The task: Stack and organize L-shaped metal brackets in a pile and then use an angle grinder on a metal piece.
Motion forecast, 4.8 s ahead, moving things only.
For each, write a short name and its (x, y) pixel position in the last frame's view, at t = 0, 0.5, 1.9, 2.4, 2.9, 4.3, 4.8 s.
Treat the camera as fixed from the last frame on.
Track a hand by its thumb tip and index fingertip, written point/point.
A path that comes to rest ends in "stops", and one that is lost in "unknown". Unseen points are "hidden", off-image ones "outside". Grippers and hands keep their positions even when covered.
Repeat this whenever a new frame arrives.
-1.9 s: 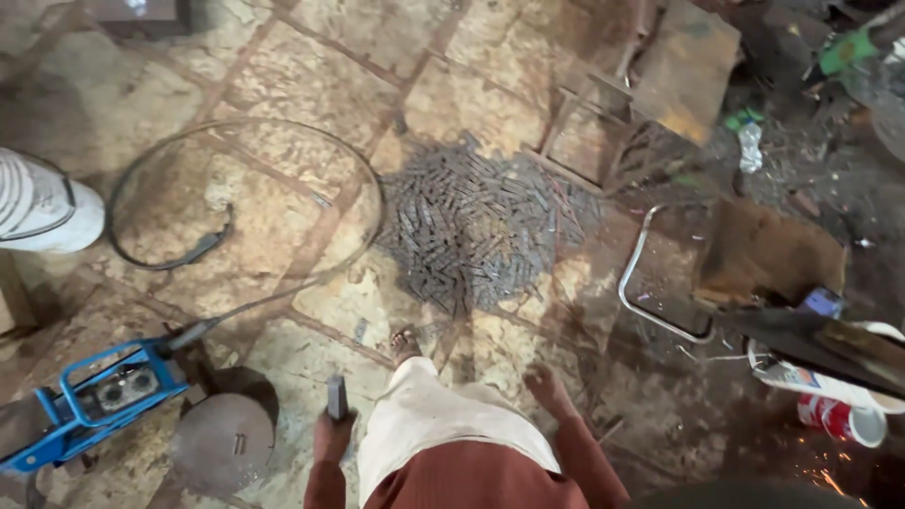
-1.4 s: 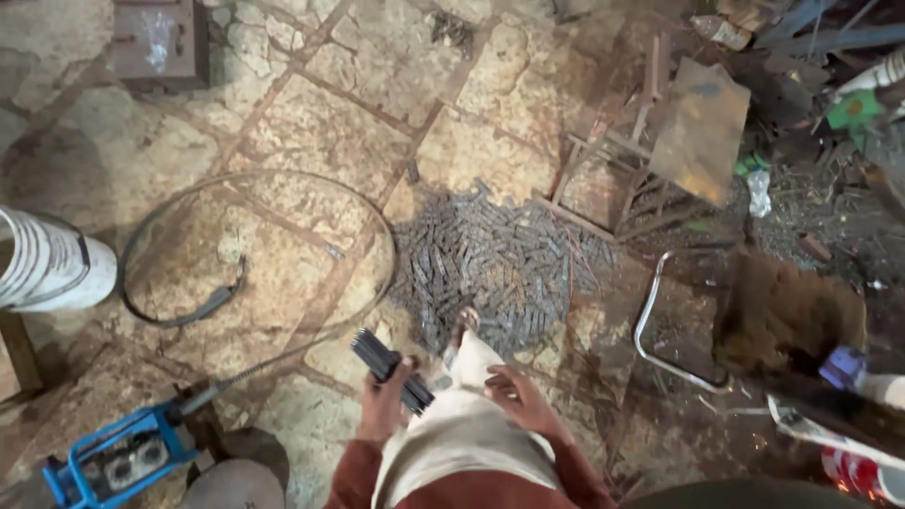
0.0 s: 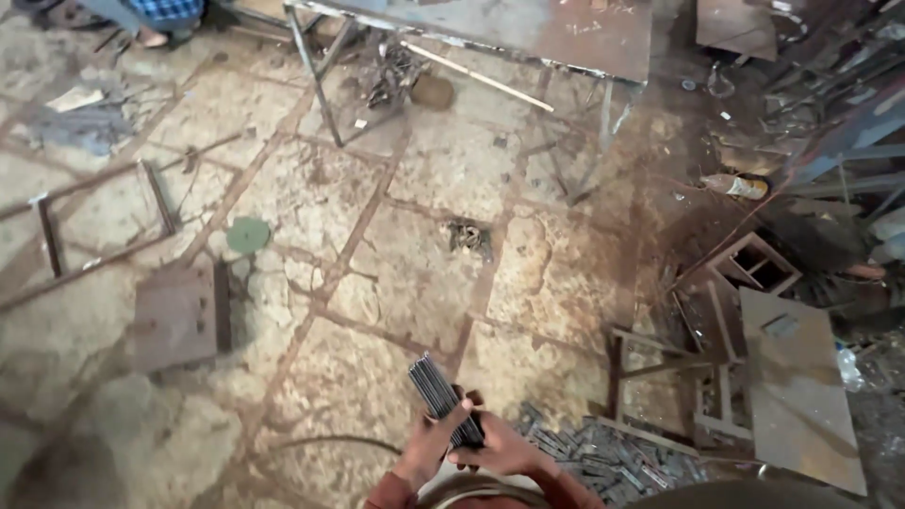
bundle of flat dark metal strips: (445, 402) (412, 289) (348, 97) (355, 77) (374, 43) (377, 45) (376, 35)
left hand: (464, 403)/(465, 397) (428, 295)/(430, 293) (347, 85)/(355, 82) (353, 58)/(359, 54) (372, 18)/(378, 12) (373, 22)/(380, 23) (376, 23)/(384, 22)
right hand: (451, 454)/(448, 427) (410, 323)/(407, 288) (340, 131)/(340, 127) (368, 99)/(357, 101) (374, 72)/(374, 66) (378, 63)/(382, 64) (370, 51)/(380, 44)

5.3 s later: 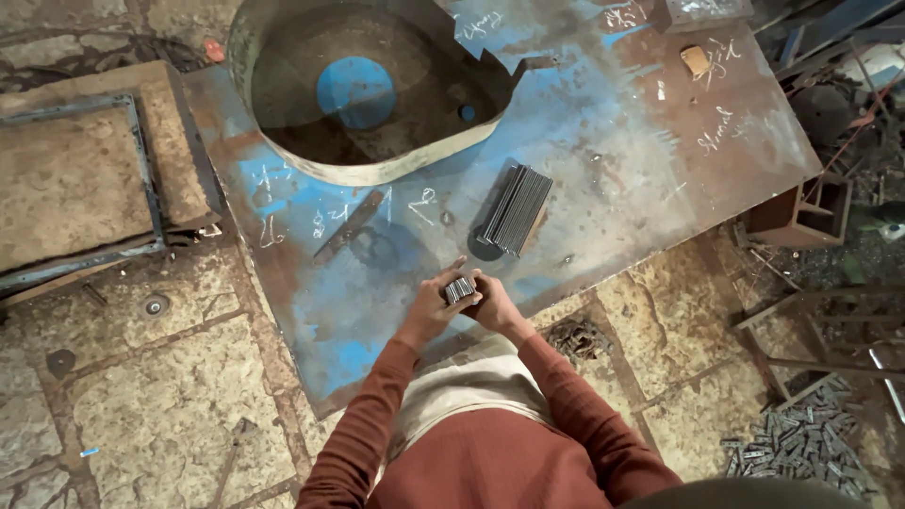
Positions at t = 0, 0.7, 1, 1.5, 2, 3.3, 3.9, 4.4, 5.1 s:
bundle of flat dark metal strips: (458, 291) (461, 290) (462, 292) (455, 304) (453, 302) (571, 245) (561, 223) stops
left hand: (478, 298)/(470, 279) (465, 294)/(473, 272) (470, 301)/(467, 254) (456, 319)/(471, 283) (440, 313)/(461, 281) (554, 265)/(550, 247) (548, 242)/(547, 237) (550, 239)/(548, 222) (556, 262)/(537, 224)
right hand: (451, 307)/(454, 286) (446, 306)/(464, 264) (446, 301)/(464, 278) (452, 306)/(462, 291) (455, 317)/(461, 301) (589, 242)/(573, 223) (582, 223)/(562, 205) (582, 216)/(563, 197) (582, 221)/(571, 180)

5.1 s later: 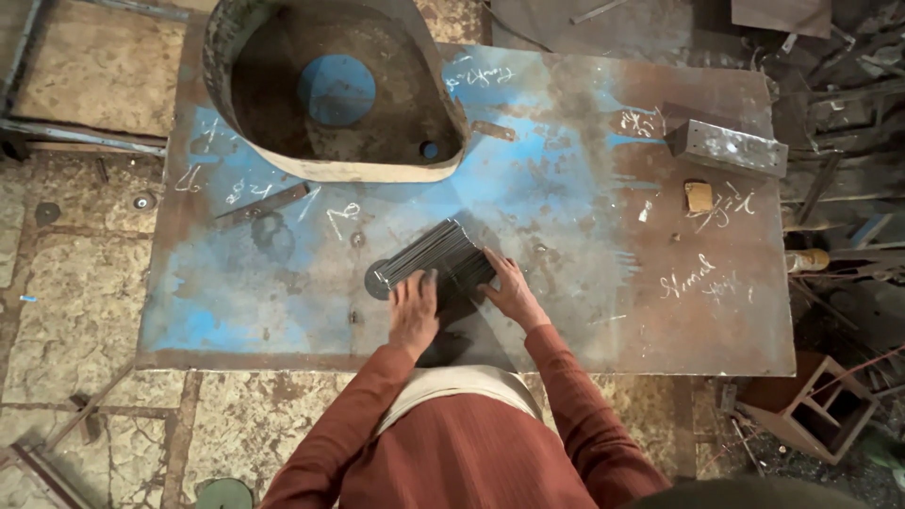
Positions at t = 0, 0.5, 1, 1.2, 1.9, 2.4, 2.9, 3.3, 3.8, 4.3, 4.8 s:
bundle of flat dark metal strips: (464, 280) (448, 287) (448, 286) (445, 287) (453, 272) (444, 272) (444, 269) (443, 265) (439, 265) stops
left hand: (436, 313)/(430, 270) (420, 330)/(386, 294) (423, 331)/(394, 290) (420, 332)/(391, 289) (450, 300)/(415, 239) (445, 302)/(417, 240) (444, 296)/(415, 241) (446, 289)/(415, 237) (443, 289)/(411, 236) (441, 291)/(409, 240) (441, 295)/(408, 242)
right hand: (481, 288)/(486, 245) (479, 289)/(484, 244) (475, 288)/(484, 236) (475, 287)/(481, 237) (474, 288)/(469, 234) (472, 280)/(425, 227) (469, 280)/(430, 229) (463, 281)/(431, 224) (460, 279)/(427, 223) (460, 282)/(428, 223) (459, 286)/(439, 222)

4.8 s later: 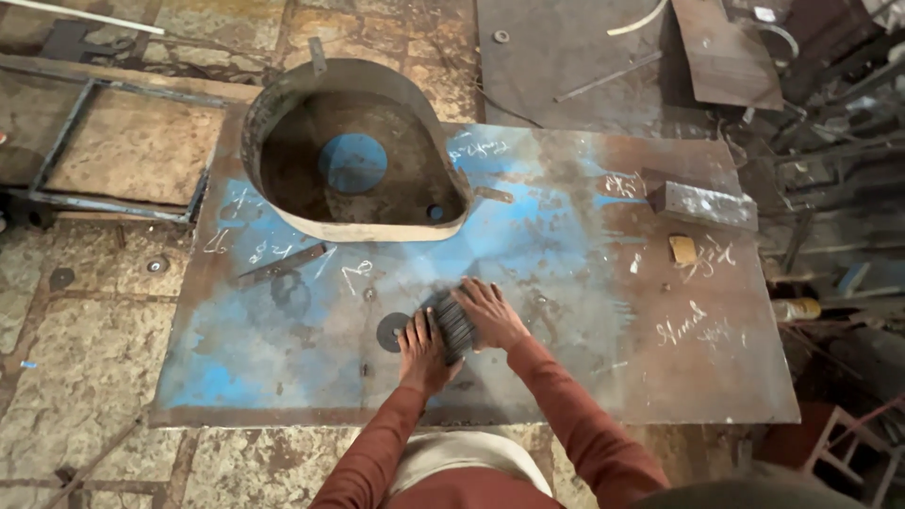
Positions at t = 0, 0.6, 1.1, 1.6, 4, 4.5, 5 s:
left hand: (462, 360)/(427, 309) (463, 358)/(435, 302) (464, 352)/(440, 300) (466, 351)/(445, 299) unknown
right hand: (479, 349)/(456, 289) (484, 455)/(506, 431) outside outside unknown

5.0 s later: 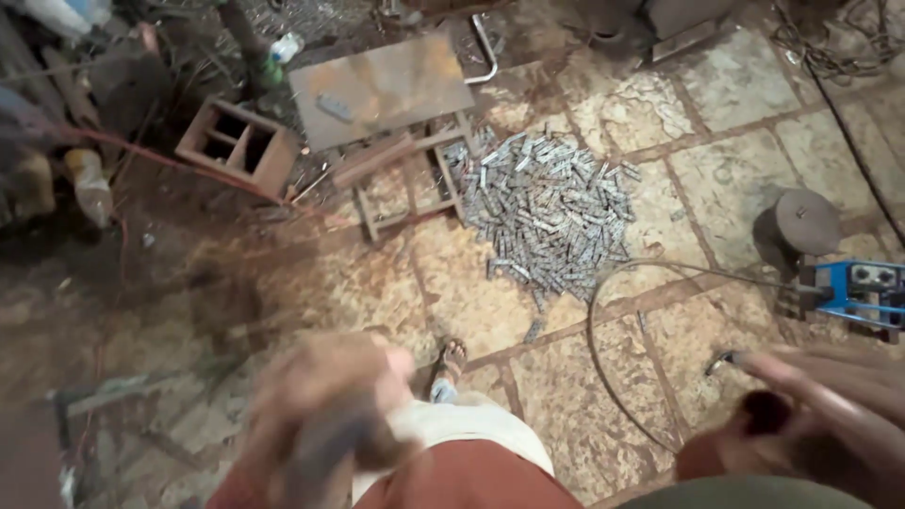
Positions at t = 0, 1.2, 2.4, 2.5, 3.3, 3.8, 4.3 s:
left hand: (421, 395)/(404, 365) (438, 233)/(430, 229) (478, 99)/(472, 108) (476, 81)/(466, 88) (480, 90)/(475, 94) (500, 82)/(496, 88) (588, 111)/(592, 110)

